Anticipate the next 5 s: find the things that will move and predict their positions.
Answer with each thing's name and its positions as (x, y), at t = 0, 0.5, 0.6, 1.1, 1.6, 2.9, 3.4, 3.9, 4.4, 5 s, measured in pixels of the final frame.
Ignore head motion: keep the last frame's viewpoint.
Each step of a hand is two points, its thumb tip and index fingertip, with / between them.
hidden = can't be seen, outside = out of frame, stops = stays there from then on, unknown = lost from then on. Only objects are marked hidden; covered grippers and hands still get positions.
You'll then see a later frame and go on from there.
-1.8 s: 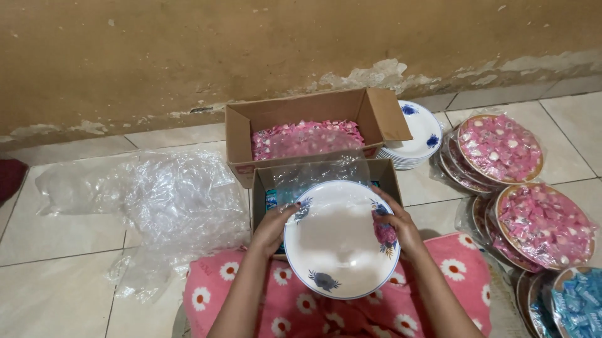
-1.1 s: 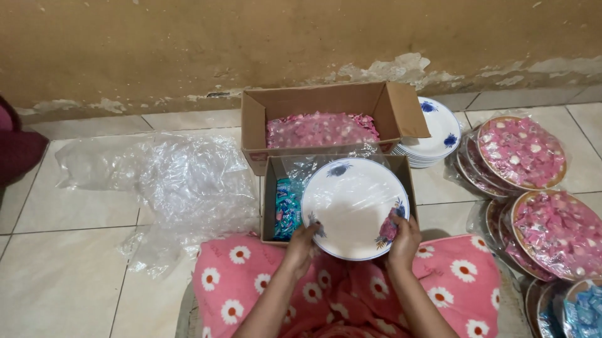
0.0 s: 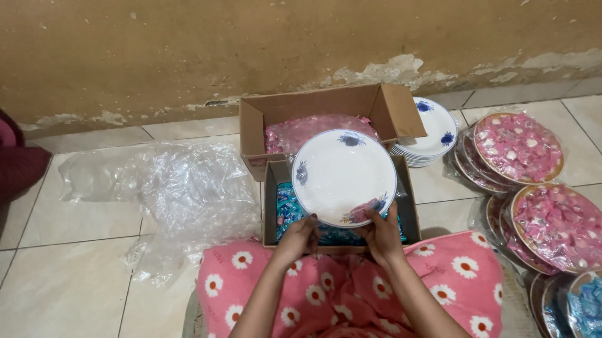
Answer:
white plate with blue flowers: (343, 178) (342, 165) (340, 165) (334, 176) (348, 171) (321, 173) (334, 154) (334, 150) (331, 143) (333, 142)
clear plastic bag: (339, 167) (329, 159) (327, 159) (326, 168) (340, 162) (331, 185) (341, 191) (339, 184) (333, 174) (335, 167)
left hand: (316, 218)/(321, 236) (342, 232)/(342, 258) (345, 233)/(344, 260) (307, 177)/(304, 185) (320, 200)/(324, 208) (333, 237)/(324, 255) (330, 243)/(339, 251) (343, 261)/(310, 203) (287, 191)/(293, 180) (294, 184)/(305, 175)
right hand: (368, 208)/(386, 190) (360, 200)/(378, 179) (359, 199)/(376, 179) (363, 204)/(377, 189) (368, 198)/(381, 183) (351, 193)/(353, 191) (335, 188)/(342, 175) (333, 181)/(331, 174) (330, 188)/(337, 170) (363, 192)/(377, 169)

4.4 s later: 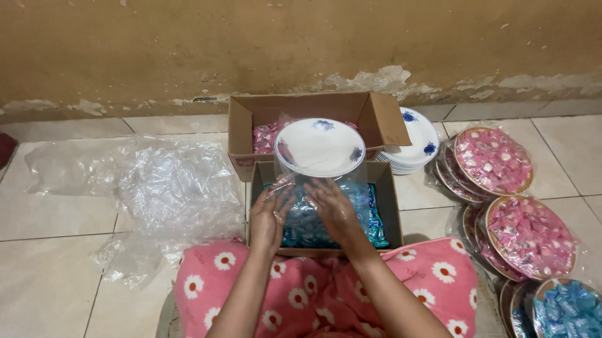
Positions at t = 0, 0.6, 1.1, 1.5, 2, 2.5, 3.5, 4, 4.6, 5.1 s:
clear plastic bag: (320, 178) (322, 171) (325, 169) (322, 167) (320, 158) (320, 156) (320, 157) (321, 160) (313, 159) (315, 161)
left hand: (274, 194)/(280, 183) (281, 187)/(292, 178) (297, 209)/(295, 184) (291, 198)/(295, 198) (283, 156)/(283, 158) (303, 184)/(293, 179) (296, 185)/(289, 170) (285, 178)/(285, 176) (277, 177)/(272, 178) (292, 195)/(280, 183)
right hand: (317, 192)/(324, 175) (350, 198)/(364, 176) (381, 185)/(377, 185) (382, 165)/(376, 172) (356, 178)/(356, 177) (367, 159)/(363, 163) (367, 159)/(362, 160) (360, 164)/(360, 171) (344, 179)/(349, 173) (363, 156)/(355, 156)

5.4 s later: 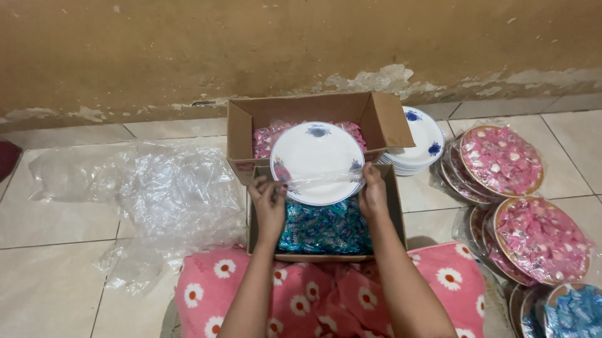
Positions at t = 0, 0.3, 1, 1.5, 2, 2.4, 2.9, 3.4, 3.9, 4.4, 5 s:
white plate with blue flowers: (317, 163) (324, 171) (325, 211) stops
clear plastic bag: (317, 167) (324, 176) (325, 215) (319, 220) stops
left hand: (286, 190)/(284, 188) (283, 186)/(287, 186) (287, 213)/(289, 215) (286, 219)/(285, 216) (299, 224)/(301, 223) (293, 218)/(296, 213) (283, 233)/(280, 207) (278, 232)/(281, 219) (267, 214)/(270, 207) (258, 193)/(259, 198) (273, 218)/(275, 207)
right hand: (364, 161)/(357, 159) (376, 166)/(367, 152) (362, 210)/(356, 212) (352, 236)/(361, 231) (351, 217)/(352, 223) (345, 214)/(347, 219) (373, 224)/(368, 205) (372, 218)/(367, 203) (379, 208)/(375, 201) (374, 212)/(369, 213) (359, 215)/(364, 214)

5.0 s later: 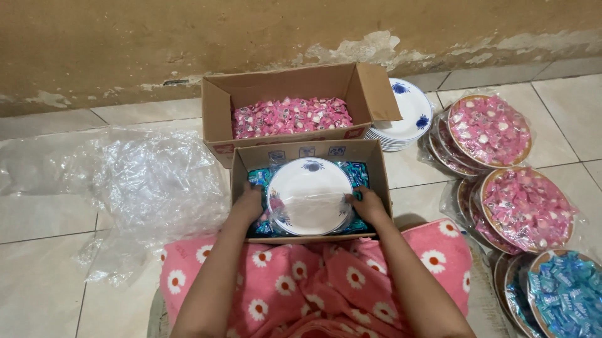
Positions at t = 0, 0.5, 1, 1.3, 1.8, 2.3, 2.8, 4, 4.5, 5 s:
handful of blue wrapped candies: hidden hidden hidden hidden (261, 190) (260, 186) (256, 179) hidden (249, 186) (261, 193)
left hand: (259, 201)/(261, 190) (265, 214)/(261, 195) (257, 197)/(260, 181) (252, 190)/(256, 175) (261, 173)/(266, 182) (239, 161)/(272, 174) (262, 196)/(262, 187) (265, 188)/(257, 184) (254, 182)/(256, 181) (226, 181)/(260, 167)
right hand: (346, 195)/(353, 193) (356, 187)/(355, 185) (356, 188)/(354, 186) (355, 188)/(353, 186) (354, 184)/(353, 184) (385, 165)/(361, 168) (391, 165)/(368, 161) (368, 180)/(364, 168) (357, 186)/(357, 177) (379, 172)/(356, 172)

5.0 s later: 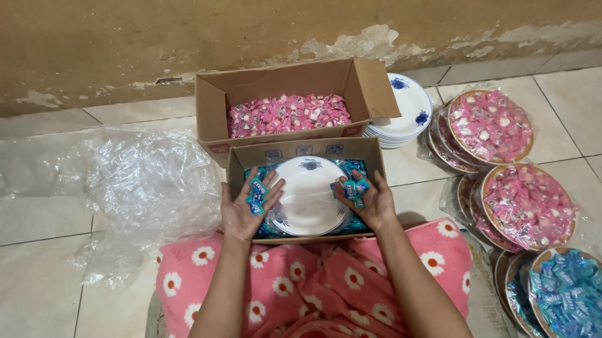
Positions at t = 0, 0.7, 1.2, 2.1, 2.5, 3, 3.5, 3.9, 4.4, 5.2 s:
handful of blue wrapped candies: (257, 194) (267, 214) (298, 216) (294, 183) stops
handful of blue wrapped candies: (355, 190) (325, 224) (310, 205) (310, 180) stops
handful of blue wrapped candies: hidden hidden hidden hidden hidden (255, 190) (245, 182) (242, 183) (243, 187) (250, 186)
left hand: (220, 182)/(255, 168) (260, 196)/(273, 196) (283, 181)/(295, 189) (264, 216)/(266, 195) (252, 202)/(252, 187) (249, 182)/(258, 175) (234, 177)/(241, 169) (217, 176)/(238, 169) (239, 174)/(243, 164) (208, 182)/(246, 163)
right hand: (377, 171)/(353, 172) (328, 215)/(310, 213) (341, 179)/(317, 179) (361, 191)/(359, 183) (353, 203)/(348, 192) (360, 185)/(358, 175) (358, 186)/(356, 180) (356, 185)/(354, 181) (360, 184)/(355, 186) (362, 176)/(359, 182)

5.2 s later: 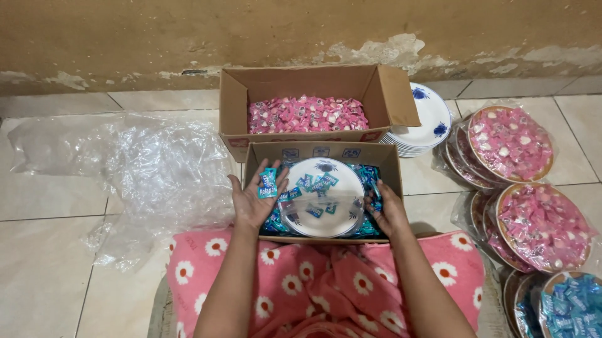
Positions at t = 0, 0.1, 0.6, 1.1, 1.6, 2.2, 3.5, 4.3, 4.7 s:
left hand: (228, 176)/(266, 160) (230, 174)/(268, 161) (286, 190)/(278, 187) (275, 191)/(275, 187) (274, 190)/(277, 188) (274, 192)/(276, 187) (254, 166)/(282, 180) (233, 169)/(268, 157) (297, 191)/(279, 183)
right hand: (378, 182)/(375, 188) (381, 185)/(377, 184) (404, 177)/(383, 168) (373, 191)/(371, 174) (385, 183)/(372, 175) (388, 183)/(372, 177) (404, 178)/(377, 174) (404, 178)/(377, 174) (390, 179)/(374, 180)

